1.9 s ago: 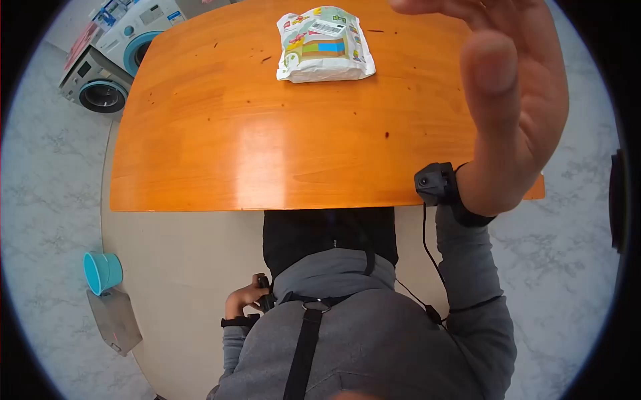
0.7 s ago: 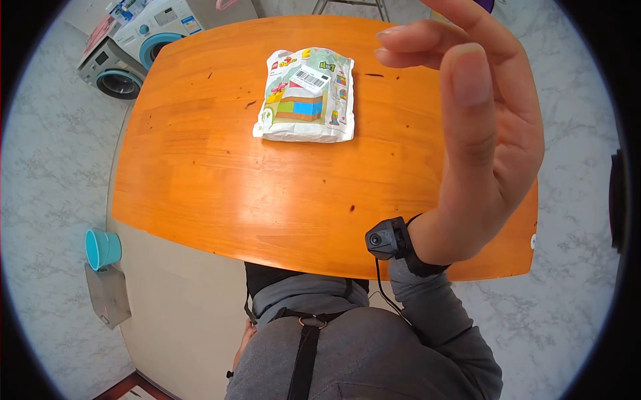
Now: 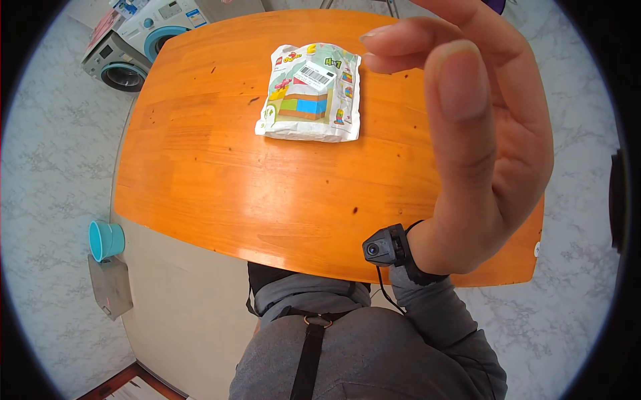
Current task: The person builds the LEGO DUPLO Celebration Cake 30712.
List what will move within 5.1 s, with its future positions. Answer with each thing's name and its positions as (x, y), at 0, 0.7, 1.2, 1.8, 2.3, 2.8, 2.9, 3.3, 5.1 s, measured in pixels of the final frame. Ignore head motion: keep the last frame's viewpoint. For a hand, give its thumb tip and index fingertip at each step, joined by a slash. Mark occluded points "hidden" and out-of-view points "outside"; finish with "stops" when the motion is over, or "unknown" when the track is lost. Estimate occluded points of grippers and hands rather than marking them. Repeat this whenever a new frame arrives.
left hand: (265, 330)/(268, 330) (261, 320)/(265, 320) (264, 308)/(267, 310) (277, 320)/(265, 298) (271, 313)/(260, 300) (266, 303)/(260, 291) (260, 302)/(256, 290) (187, 236)/(185, 230) unknown
right hand: (401, 64)/outside (391, 60)/outside (399, 61)/(392, 5) (375, 76)/(373, 25) (351, 89)/(346, 46) (316, 159)/(310, 111) (294, 175)/(290, 137) (247, 233)/(244, 210) (222, 352)/(219, 343)

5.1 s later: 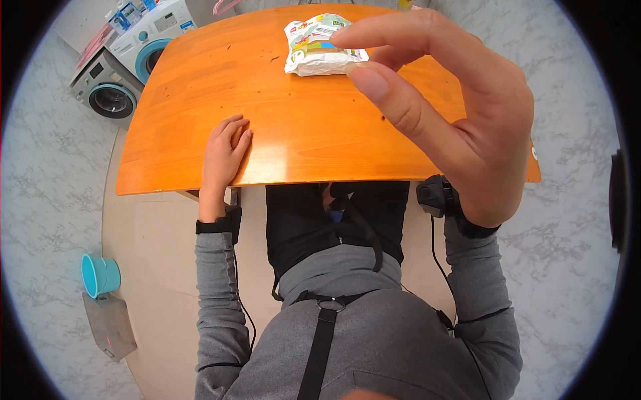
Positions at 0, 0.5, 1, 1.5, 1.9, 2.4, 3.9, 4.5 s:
right hand: (359, 77)/(359, 50) (366, 47)/(365, 27) (347, 44)/(346, 28) (346, 50)/(342, 37) (327, 40)/(329, 35) (335, 40)/(343, 25) (336, 45)/(341, 51) outside

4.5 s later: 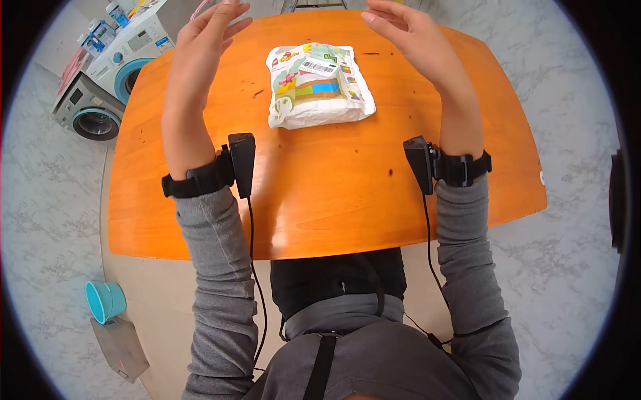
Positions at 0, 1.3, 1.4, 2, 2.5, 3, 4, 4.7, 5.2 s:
left hand: outside/(241, 1) (288, 29)/(250, 49) (292, 30)/(255, 50) (289, 29)/(249, 49) (286, 39)/(253, 59) (284, 35)/(254, 54) (279, 15)/(256, 29) (271, 23)/(252, 37) (258, 32)/(248, 36)
right hand: (370, 17)/(368, 7) (344, 23)/(371, 41) (342, 27)/(370, 43) (341, 37)/(368, 43) (338, 36)/(366, 41) (342, 40)/(375, 46) (363, 46)/(361, 46) (366, 38)/(369, 40) (356, 48)/(361, 49)

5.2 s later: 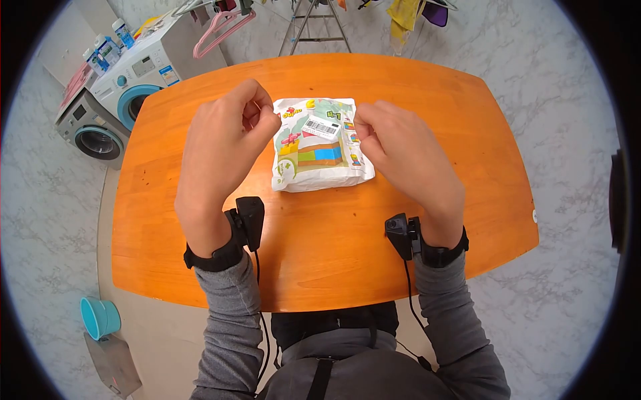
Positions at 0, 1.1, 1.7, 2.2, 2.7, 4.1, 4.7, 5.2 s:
left hand: (268, 109)/(258, 111) (259, 115)/(249, 124) (256, 113)/(250, 120) (264, 122)/(257, 126) (261, 115)/(261, 127) (260, 119)/(257, 125) (264, 114)/(259, 122) (266, 113)/(261, 119)
right hand: (363, 127)/(368, 126) (380, 115)/(382, 118) (378, 114)/(383, 116) (381, 107)/(383, 111) (386, 108)/(386, 114) (378, 106)/(382, 112) (375, 107)/(380, 113) (383, 110)/(384, 114)

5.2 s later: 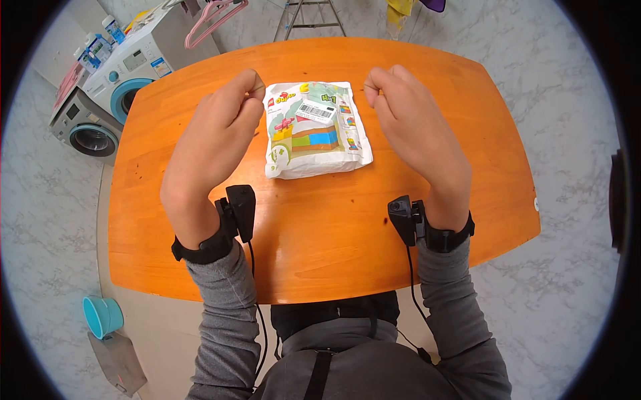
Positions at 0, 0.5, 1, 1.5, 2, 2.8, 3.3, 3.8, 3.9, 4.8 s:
white LEGO DUPLO bag: (316, 129) (316, 129) (316, 129) (316, 129) (316, 129) (316, 129) (316, 129) (315, 128) (315, 129) (314, 147)
left hand: (254, 96)/(249, 103) (253, 102)/(247, 109) (275, 101)/(267, 103) (281, 101)/(245, 109) (283, 102)/(250, 110) (278, 101)/(245, 110) (284, 105)/(244, 117) (293, 137)/(251, 109) (293, 142)/(256, 116) (251, 160)/(267, 145)
right hand: (379, 89)/(381, 94) (379, 89)/(381, 94) (381, 89)/(382, 95) (387, 96)/(391, 106) (390, 96)/(395, 105) (390, 95)/(395, 103) (367, 99)/(377, 109) (340, 115)/(349, 102) (348, 117)/(360, 106) (364, 151)/(356, 126)

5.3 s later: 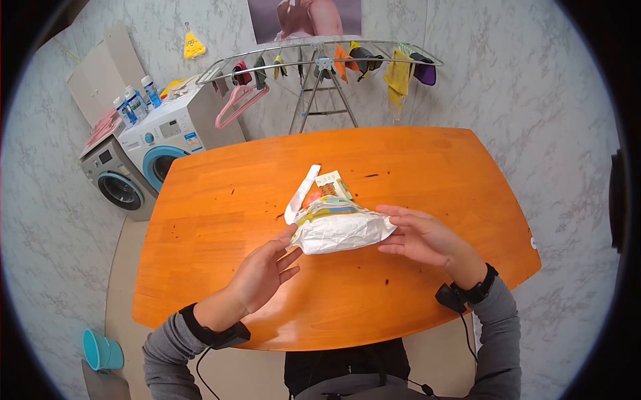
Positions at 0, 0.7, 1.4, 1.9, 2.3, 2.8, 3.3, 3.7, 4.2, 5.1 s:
white LEGO DUPLO bag: (337, 224) (346, 291) (276, 315) (195, 264) (218, 230) (233, 237) stops
folded instruction leaflet: (333, 184) (333, 184) (333, 184) (333, 184) (333, 184) (333, 184) (333, 189) (324, 188) (376, 309) (366, 307)
left hand: (285, 237)/(297, 225) (278, 330)/(297, 304) (229, 343)/(229, 328) (144, 282)/(153, 265) (175, 231)/(181, 226) (278, 182)/(282, 178) (345, 199)/(330, 189) (321, 187)/(315, 181) (349, 320)/(348, 320) (350, 319)/(349, 313)
right hand: (394, 215)/(376, 207) (415, 332)/(398, 301) (372, 343)/(366, 328) (410, 294)/(406, 287) (411, 295)/(408, 288) (415, 302)/(411, 292) (420, 306)/(417, 293) (421, 301)/(419, 292) (393, 316)/(396, 288) (367, 325)/(384, 291)

